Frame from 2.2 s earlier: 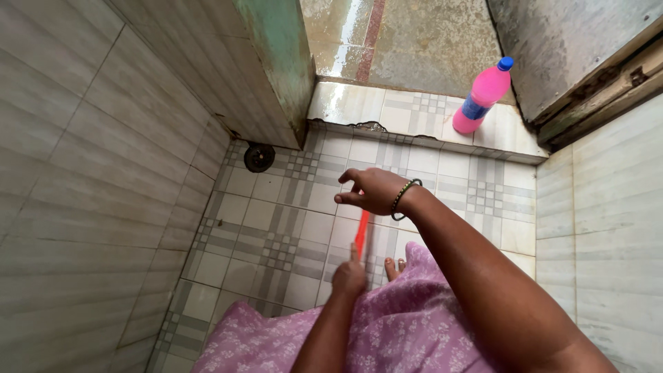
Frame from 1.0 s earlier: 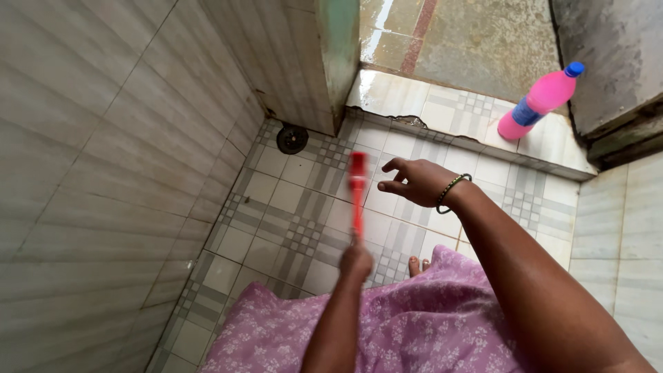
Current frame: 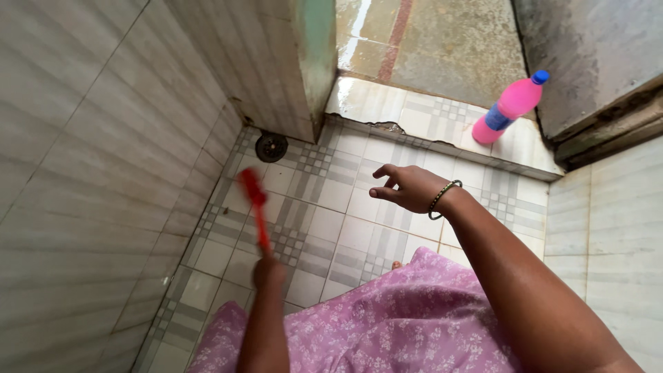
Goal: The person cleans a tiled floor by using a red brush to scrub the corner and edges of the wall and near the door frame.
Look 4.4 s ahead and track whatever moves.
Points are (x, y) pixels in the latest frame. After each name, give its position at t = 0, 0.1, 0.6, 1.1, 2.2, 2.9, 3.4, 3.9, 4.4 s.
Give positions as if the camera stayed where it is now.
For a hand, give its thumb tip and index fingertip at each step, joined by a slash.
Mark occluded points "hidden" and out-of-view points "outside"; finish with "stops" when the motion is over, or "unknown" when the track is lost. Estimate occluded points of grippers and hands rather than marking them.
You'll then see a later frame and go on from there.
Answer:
red long-handled scrub brush: (259, 218) (251, 221) (365, 215) (323, 214) (336, 213) (392, 214) (341, 219) (318, 203) (430, 176)
left hand: (279, 264)/(263, 249) (280, 266)/(263, 249) (365, 239)/(347, 230) (341, 264)/(322, 245) (270, 220)/(241, 201) (315, 222)/(282, 197) (304, 227)/(275, 202) (321, 204)/(293, 180) (324, 208)/(304, 188)
right hand: (371, 192)/(377, 177) (374, 193)/(381, 177) (355, 208)/(381, 212) (325, 242)/(324, 237) (358, 239)/(371, 248) (405, 247)/(414, 259) (370, 248)/(382, 255) (357, 239)/(365, 240) (445, 209)/(461, 212)

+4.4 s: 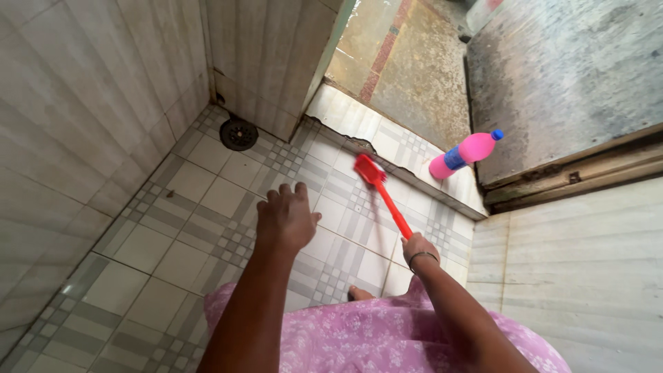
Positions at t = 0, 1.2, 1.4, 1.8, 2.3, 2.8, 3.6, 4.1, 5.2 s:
red long-handled scrub brush: (391, 204) (472, 253) (460, 257) (465, 265) (458, 280) (465, 277) (414, 260) (406, 245) (400, 227)
left hand: (317, 216)/(296, 191) (329, 235)/(309, 207) (325, 236)/(305, 211) (326, 234)/(305, 206) (321, 231)/(300, 204) (317, 229)/(297, 204) (315, 229)/(297, 204) (312, 233)/(290, 209) (367, 254)/(340, 197)
right hand: (401, 236)/(412, 241) (481, 284)/(490, 297) (452, 283)/(452, 299) (460, 292)/(459, 305) (459, 319)/(463, 333) (457, 312)/(461, 326) (425, 305)/(430, 316) (406, 287)/(408, 297) (400, 261)/(407, 275)

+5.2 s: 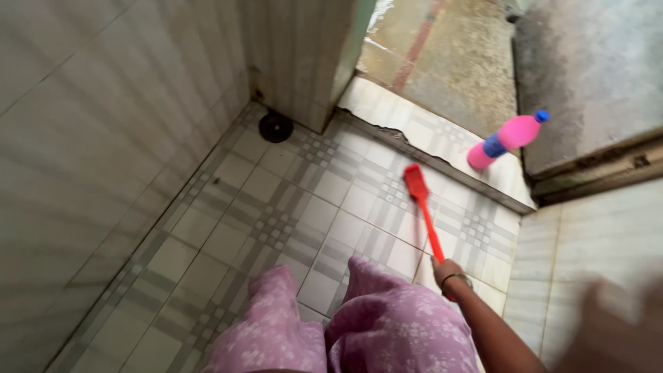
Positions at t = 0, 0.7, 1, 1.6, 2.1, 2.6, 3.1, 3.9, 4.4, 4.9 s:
red long-handled scrub brush: (428, 221) (371, 209) (350, 216) (328, 207) (283, 199) (237, 219) (219, 236) (315, 167) (308, 200) (253, 239)
left hand: (353, 236)/(330, 184) (230, 257)/(189, 232) (294, 220)/(260, 182) (250, 217)/(215, 198) (257, 214)/(225, 192) (276, 204)/(245, 173) (279, 194)/(245, 164) (296, 193)/(270, 164) (264, 185)/(247, 165) (264, 194)/(250, 171)
right hand: (428, 255)/(437, 270) (394, 246)/(410, 251) (382, 248)/(398, 254) (366, 235)/(382, 238) (327, 215)/(344, 212) (291, 214)/(308, 211) (282, 236)/(298, 232) (329, 204)/(343, 209) (340, 232)/(355, 239) (304, 270)/(315, 266)

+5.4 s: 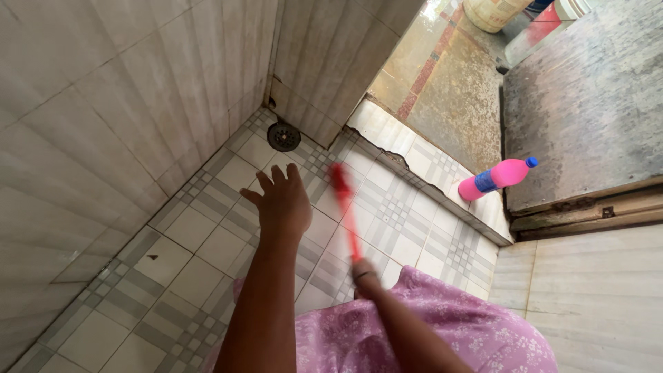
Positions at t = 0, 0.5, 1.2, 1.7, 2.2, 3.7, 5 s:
red long-handled scrub brush: (349, 218) (389, 213) (384, 212) (275, 212) (308, 214) (441, 224) (482, 287)
left hand: (294, 198)/(286, 169) (298, 200)/(289, 169) (301, 202)/(293, 170) (301, 202)/(293, 174) (309, 205)/(303, 176) (289, 224)/(282, 193) (296, 238)/(293, 209)
right hand: (351, 259)/(353, 269) (385, 244)/(391, 260) (381, 243)/(386, 258) (318, 248)/(325, 251) (331, 245)/(339, 253) (457, 255)/(468, 266) (485, 313)/(485, 323)

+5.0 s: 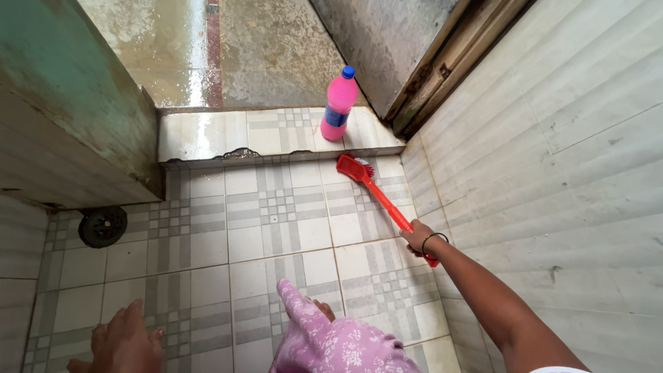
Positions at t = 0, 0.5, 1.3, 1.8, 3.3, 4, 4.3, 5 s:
red long-handled scrub brush: (386, 204) (380, 180) (429, 240) (330, 228) (161, 215) (155, 270) (98, 354) outside
left hand: (157, 332)/(135, 307) (157, 329)/(137, 300) (152, 324)/(127, 293) (157, 322)/(127, 301) (112, 362)/(78, 339) (143, 332)/(138, 339) (141, 335)/(157, 335) outside
right hand: (400, 227)/(409, 233) (402, 202)/(416, 205) (432, 259)/(437, 279) (344, 252)/(356, 264) (199, 225)/(224, 225) (187, 284)/(199, 281) outside/(128, 369) (151, 355)/(171, 322)

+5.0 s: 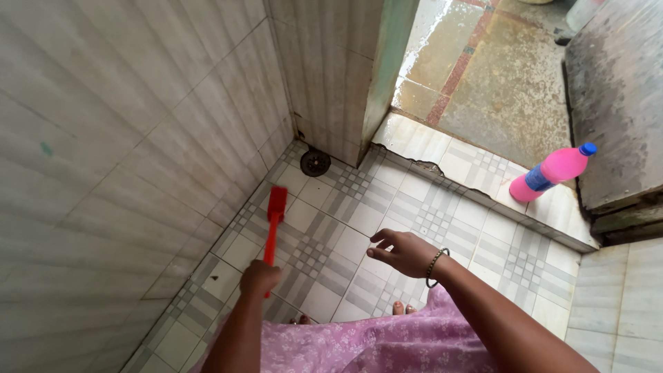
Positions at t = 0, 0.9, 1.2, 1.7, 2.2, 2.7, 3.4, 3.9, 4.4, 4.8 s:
red long-handled scrub brush: (271, 237) (282, 193) (273, 227) (346, 228) (385, 243) (303, 235) (355, 230) (303, 221) (335, 224) (399, 245)
left hand: (275, 268)/(264, 271) (281, 229)/(273, 234) (286, 264)/(276, 270) (339, 269)/(331, 268) (368, 275)/(358, 273) (316, 273)/(306, 271) (355, 267)/(348, 268) (310, 261)/(303, 262) (329, 260)/(324, 257) (375, 283)/(371, 282)
right hand: (369, 250)/(376, 241) (406, 237)/(398, 230) (400, 238)/(392, 227) (400, 236)/(395, 224) (409, 224)/(404, 215) (413, 224)/(411, 214) (423, 222)/(421, 212) (429, 219)/(425, 210) stops

